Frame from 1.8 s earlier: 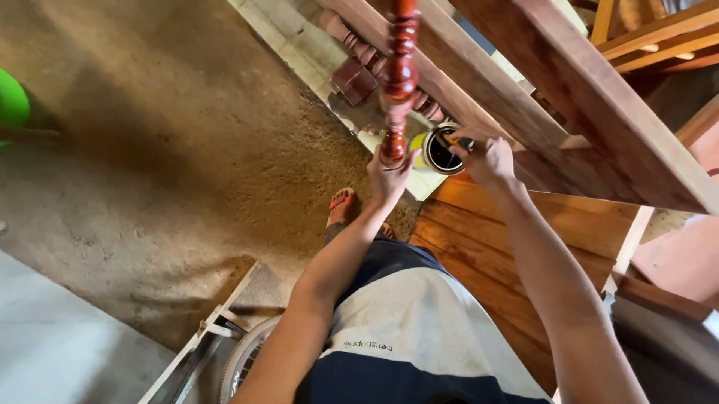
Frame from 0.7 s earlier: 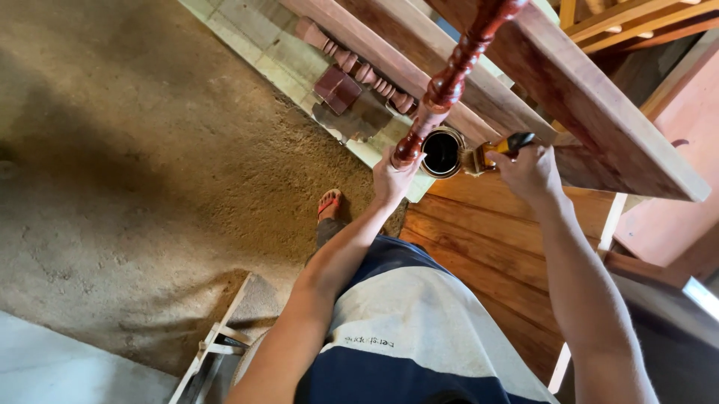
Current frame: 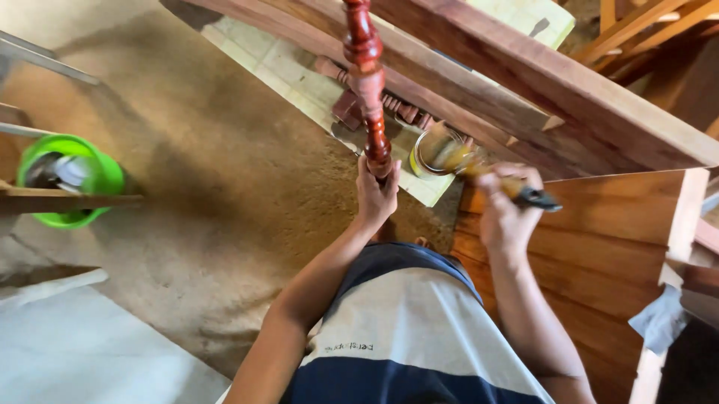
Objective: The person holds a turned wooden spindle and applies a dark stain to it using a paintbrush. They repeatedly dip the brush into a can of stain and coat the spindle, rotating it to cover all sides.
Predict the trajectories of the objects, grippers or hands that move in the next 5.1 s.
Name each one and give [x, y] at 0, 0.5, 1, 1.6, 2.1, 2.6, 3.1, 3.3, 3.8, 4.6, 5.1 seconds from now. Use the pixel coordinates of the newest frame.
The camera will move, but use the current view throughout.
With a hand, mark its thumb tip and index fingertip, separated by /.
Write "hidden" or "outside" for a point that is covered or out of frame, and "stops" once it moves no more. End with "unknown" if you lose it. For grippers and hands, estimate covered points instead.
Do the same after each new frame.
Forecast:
red-stained turned wooden spindle: [366, 76] [366, 64] [357, 73] [370, 89] [367, 85] [369, 76] [381, 78] [383, 79] [411, 75] [430, 80] [431, 87]
yellow-handled paintbrush: [489, 177] [432, 222] [461, 227] [500, 160] [522, 154] [454, 216] [446, 222] [523, 181] [518, 177] [528, 197] [540, 193]
left hand: [397, 164]/[384, 166] [393, 199]/[377, 184] [401, 197]/[397, 187] [395, 194]/[387, 191] [394, 203]/[394, 196] [399, 207]/[398, 198] [401, 196]/[397, 196] [398, 192]/[390, 192] [406, 194]/[385, 184] [401, 198]/[387, 199] [399, 198]/[384, 197]
right hand: [483, 171]/[501, 173] [441, 228]/[457, 226] [471, 230]/[479, 231] [497, 168]/[511, 167] [510, 153]/[523, 156] [460, 221]/[472, 220] [457, 225]/[467, 223] [517, 187]/[523, 189] [515, 177]/[525, 180] [526, 201]/[528, 204] [525, 201]/[533, 204]

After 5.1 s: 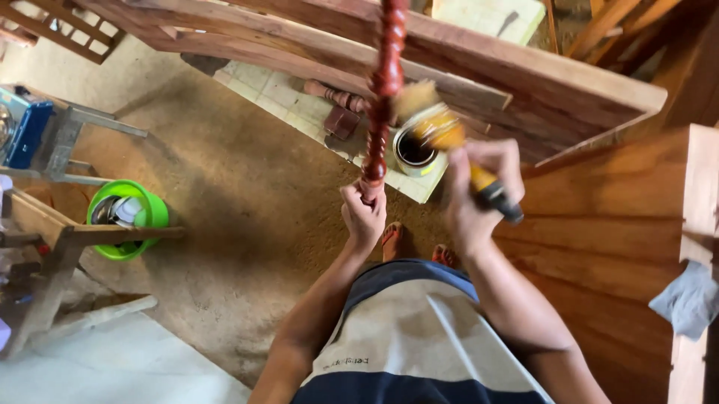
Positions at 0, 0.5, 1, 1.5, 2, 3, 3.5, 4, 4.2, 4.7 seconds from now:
red-stained turned wooden spindle: [388, 81] [391, 76] [377, 68] [324, 71] [364, 71] [354, 62] [343, 58] [342, 58] [356, 57] [353, 54]
yellow-handled paintbrush: [455, 148] [493, 142] [392, 177] [502, 128] [475, 127] [473, 161] [392, 204] [398, 198] [450, 154] [410, 170]
left hand: [376, 187]/[360, 187] [380, 184]/[363, 186] [381, 180]/[362, 184] [381, 176]/[365, 182] [378, 178]/[358, 183] [387, 168]/[374, 162] [384, 166]/[375, 159] [384, 163]/[370, 157] [379, 161]/[365, 155] [374, 163]/[360, 155]
right hand: [442, 156]/[453, 160] [488, 138]/[491, 147] [414, 164]/[426, 170] [495, 123]/[504, 131] [472, 130]/[472, 137] [472, 160]/[485, 164] [442, 160]/[453, 164] [412, 185]/[425, 192] [448, 151]/[458, 158] [417, 169]/[426, 172]

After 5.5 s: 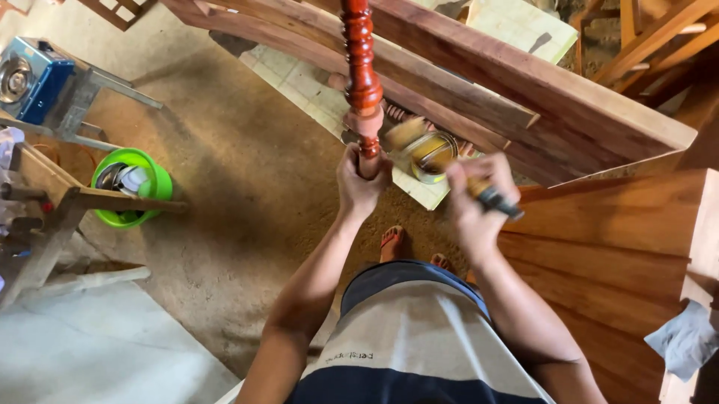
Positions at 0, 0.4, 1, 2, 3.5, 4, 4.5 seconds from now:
red-stained turned wooden spindle: [361, 58] [353, 63] [348, 99] [367, 88] [376, 77] [368, 68] [366, 86]
yellow-handled paintbrush: [449, 166] [401, 207] [441, 139] [441, 144] [489, 132] [437, 161] [395, 215]
left hand: [393, 163]/[377, 156] [389, 167]/[369, 158] [365, 182]/[352, 176] [355, 167]/[345, 160] [359, 168]/[355, 155] [383, 167]/[376, 158] [394, 181]/[383, 179]
right hand: [443, 170]/[453, 180] [415, 193]/[423, 193] [437, 149]/[436, 138] [427, 155]/[449, 152] [481, 133]/[488, 128] [438, 157]/[459, 161] [402, 219]/[416, 202]

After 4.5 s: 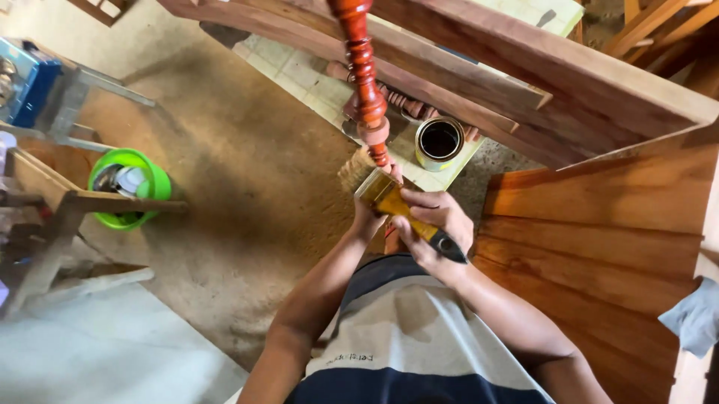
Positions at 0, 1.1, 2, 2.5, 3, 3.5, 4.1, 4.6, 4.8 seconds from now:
red-stained turned wooden spindle: [364, 76] [389, 63] [362, 60] [341, 68] [351, 63] [356, 66] [348, 69] [346, 64] [352, 68]
yellow-handled paintbrush: [400, 206] [418, 206] [449, 186] [461, 182] [392, 214] [417, 189] [391, 214] [460, 181] [454, 179]
left hand: [396, 172]/[385, 171] [406, 186]/[394, 172] [407, 173]/[390, 153] [395, 159]/[382, 154] [392, 155]/[377, 151] [392, 156]/[381, 159] [394, 170]/[387, 153] [380, 163]/[371, 147] [386, 168]/[375, 151]
right hand: [407, 210]/[420, 193] [428, 205]/[441, 201] [449, 189]/[465, 192] [459, 180]/[473, 181] [409, 212]/[417, 212] [426, 192]/[434, 192] [400, 242]/[403, 213] [458, 182]/[471, 180] [450, 181]/[464, 179]

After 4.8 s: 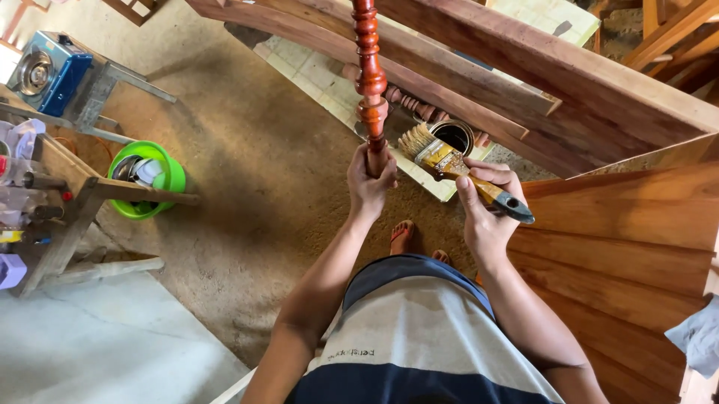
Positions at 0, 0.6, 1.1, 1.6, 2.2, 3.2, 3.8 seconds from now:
red-stained turned wooden spindle: [370, 62] [389, 55] [391, 67] [353, 68] [350, 68] [347, 62] [352, 62]
yellow-handled paintbrush: [463, 174] [426, 156] [497, 147] [449, 178] [404, 189] [478, 145] [458, 149]
left hand: [397, 162]/[386, 145] [396, 171]/[380, 151] [411, 174]/[397, 160] [398, 166]/[391, 160] [392, 169]/[384, 168] [397, 166]/[385, 141] [393, 170]/[389, 165]
right hand: [458, 175]/[473, 174] [419, 171]/[438, 161] [500, 147]/[513, 154] [440, 185]/[448, 187] [419, 195]/[421, 187] [479, 143]/[495, 152] [453, 155]/[465, 154]

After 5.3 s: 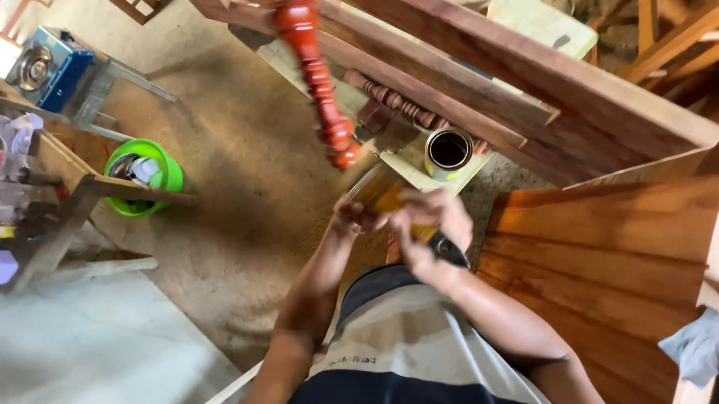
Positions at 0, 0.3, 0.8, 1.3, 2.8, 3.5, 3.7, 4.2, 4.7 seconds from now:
red-stained turned wooden spindle: [320, 88] [295, 99] [310, 103] [307, 124] [303, 98] [316, 97] [319, 90] [322, 64] [317, 52]
yellow-handled paintbrush: [400, 206] [469, 165] [440, 195] [464, 190] [480, 210] [451, 198] [448, 195] [451, 189] [471, 172]
left hand: [361, 208]/[369, 207] [346, 210]/[354, 210] [352, 225]/[361, 225] [349, 230]/[359, 229] [347, 164]/[342, 167] [302, 161]/[296, 167] [300, 146]/[291, 152] [313, 94]/[308, 99] [311, 68]/[300, 61]
right hand: [410, 204]/[415, 209] [463, 169]/[474, 185] [443, 189]/[456, 192] [472, 184]/[484, 190] [486, 205]/[489, 215] [456, 192]/[459, 200] [452, 189]/[455, 198] [447, 191]/[459, 190] [468, 173]/[480, 167]

